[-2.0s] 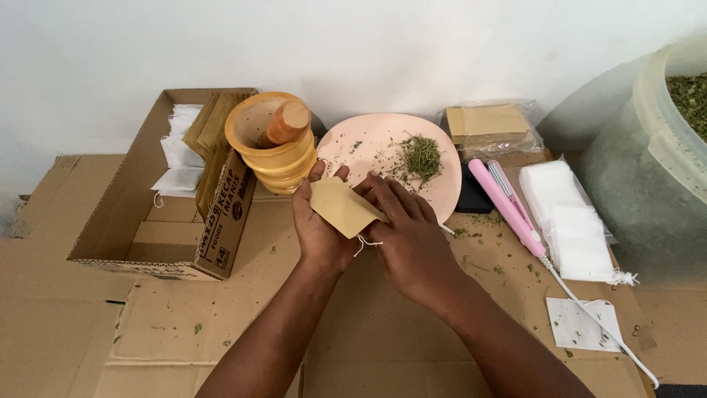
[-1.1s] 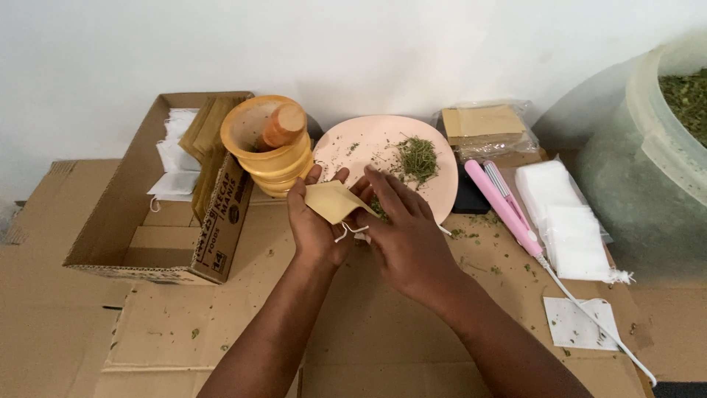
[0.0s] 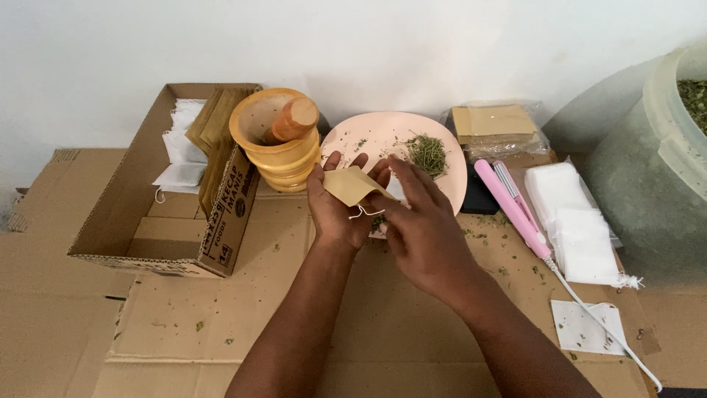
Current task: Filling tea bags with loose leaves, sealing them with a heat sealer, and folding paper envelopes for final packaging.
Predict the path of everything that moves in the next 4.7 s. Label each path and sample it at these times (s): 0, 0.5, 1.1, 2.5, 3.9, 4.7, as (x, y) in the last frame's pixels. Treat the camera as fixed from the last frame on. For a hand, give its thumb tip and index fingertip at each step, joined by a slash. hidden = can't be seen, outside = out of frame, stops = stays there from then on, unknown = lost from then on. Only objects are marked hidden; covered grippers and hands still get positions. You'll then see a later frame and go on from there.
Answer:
right hand: (386, 221)/(369, 201) (360, 222)/(364, 199) (396, 208)/(384, 209) (383, 237)/(378, 217) (381, 228)/(369, 210) (387, 222)/(371, 203)

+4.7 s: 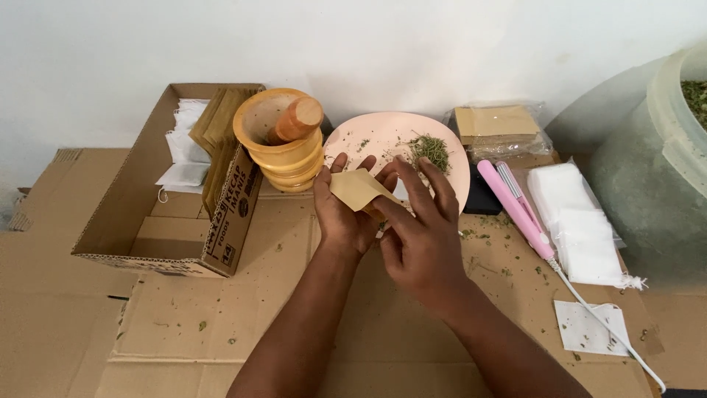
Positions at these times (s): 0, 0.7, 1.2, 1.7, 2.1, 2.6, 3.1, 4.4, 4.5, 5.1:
brown paper envelope: (359, 189) (362, 190) (360, 190) (357, 189) (357, 188) (359, 189) (358, 190) (359, 219) (366, 228) (365, 254)
left hand: (326, 169)/(342, 159) (329, 169)/(348, 159) (326, 170)/(344, 159) (323, 169)/(342, 159) (324, 169)/(341, 158) (324, 170)/(343, 159) (323, 169)/(343, 158) (332, 228)/(312, 186) (323, 221)/(305, 182) (366, 234)/(364, 233)
right hand: (391, 221)/(374, 203) (383, 231)/(374, 209) (384, 231)/(371, 207) (378, 222)/(371, 213) (374, 222)/(373, 201) (376, 227)/(372, 207) (375, 216)/(372, 214) (396, 213)/(406, 180) (401, 218)/(405, 178) (385, 224)/(387, 197)

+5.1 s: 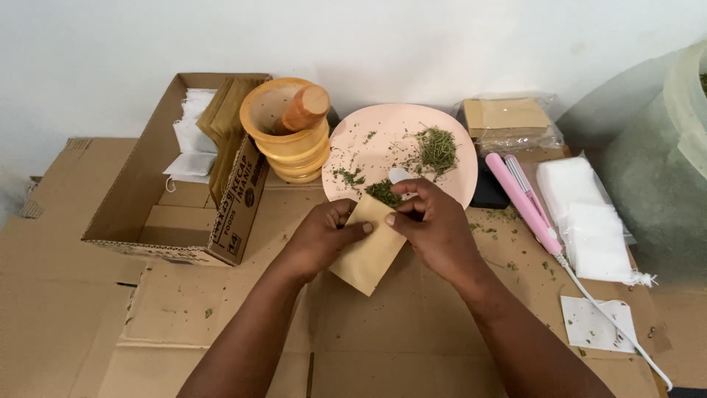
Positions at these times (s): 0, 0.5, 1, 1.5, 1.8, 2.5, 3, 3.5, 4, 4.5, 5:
pink heat sealer (mini flat iron): (525, 202) (525, 202) (525, 202) (525, 202) (525, 202) (525, 202) (525, 202) (528, 203) (443, 216) (412, 220) (409, 220)
left hand: (372, 225)/(370, 224) (366, 214)/(359, 230) (370, 218)/(366, 225) (367, 217)/(368, 223) (370, 215)/(374, 223) (356, 216)/(355, 225) (358, 212)/(324, 227) (359, 212)/(317, 223) (361, 214)/(319, 226) (360, 210)/(355, 225) (360, 214)/(358, 226)
right hand: (391, 215)/(394, 188) (398, 212)/(399, 194) (398, 212)/(398, 195) (399, 213)/(399, 194) (401, 212)/(399, 195) (401, 212)/(402, 193) (519, 194)/(533, 188) (525, 218)/(534, 196) (444, 243)/(437, 202) (413, 237)/(408, 204) (413, 232)/(406, 207)

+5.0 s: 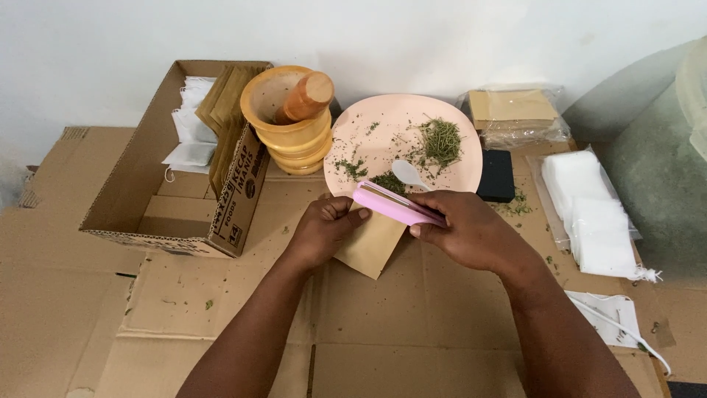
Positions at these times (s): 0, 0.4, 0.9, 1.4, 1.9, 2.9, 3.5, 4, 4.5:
brown paper envelope: (370, 233) (370, 233) (371, 233) (371, 234) (371, 234) (390, 214) stops
pink heat sealer (mini flat iron): (413, 212) (412, 212) (413, 213) (413, 212) (414, 212) (432, 197) stops
left hand: (363, 206)/(360, 218) (361, 206)/(360, 215) (357, 207)/(357, 217) (362, 207)/(363, 216) (356, 208)/(358, 216) (376, 223)/(374, 213) stops
right hand: (417, 224)/(410, 199) (418, 223)/(411, 201) (417, 221)/(409, 200) (417, 220)/(408, 201) (417, 218)/(410, 200) (432, 209)/(429, 189) stops

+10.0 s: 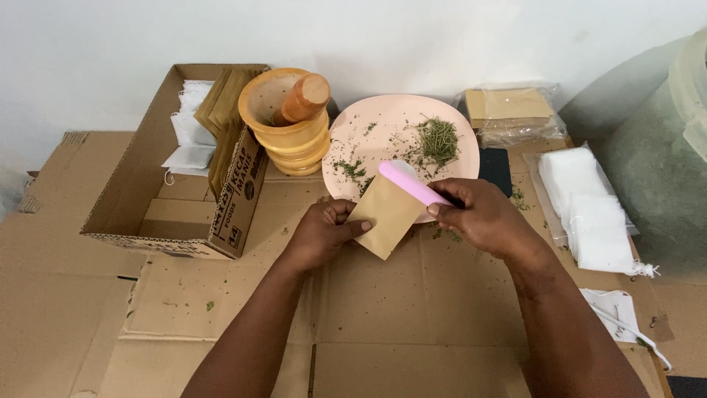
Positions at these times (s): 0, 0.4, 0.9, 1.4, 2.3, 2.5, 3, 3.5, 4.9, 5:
pink heat sealer (mini flat iron): (429, 196) (429, 196) (429, 196) (430, 197) (429, 196) (429, 196) (430, 197) (430, 198) (538, 176) (534, 180)
right hand: (430, 209)/(428, 190) (431, 207)/(428, 191) (432, 207)/(428, 190) (431, 208)/(427, 191) (430, 208)/(427, 190) (429, 209)/(426, 191) (431, 209)/(427, 192) (431, 209)/(427, 190) (532, 187)/(537, 188) (528, 192)/(541, 187)

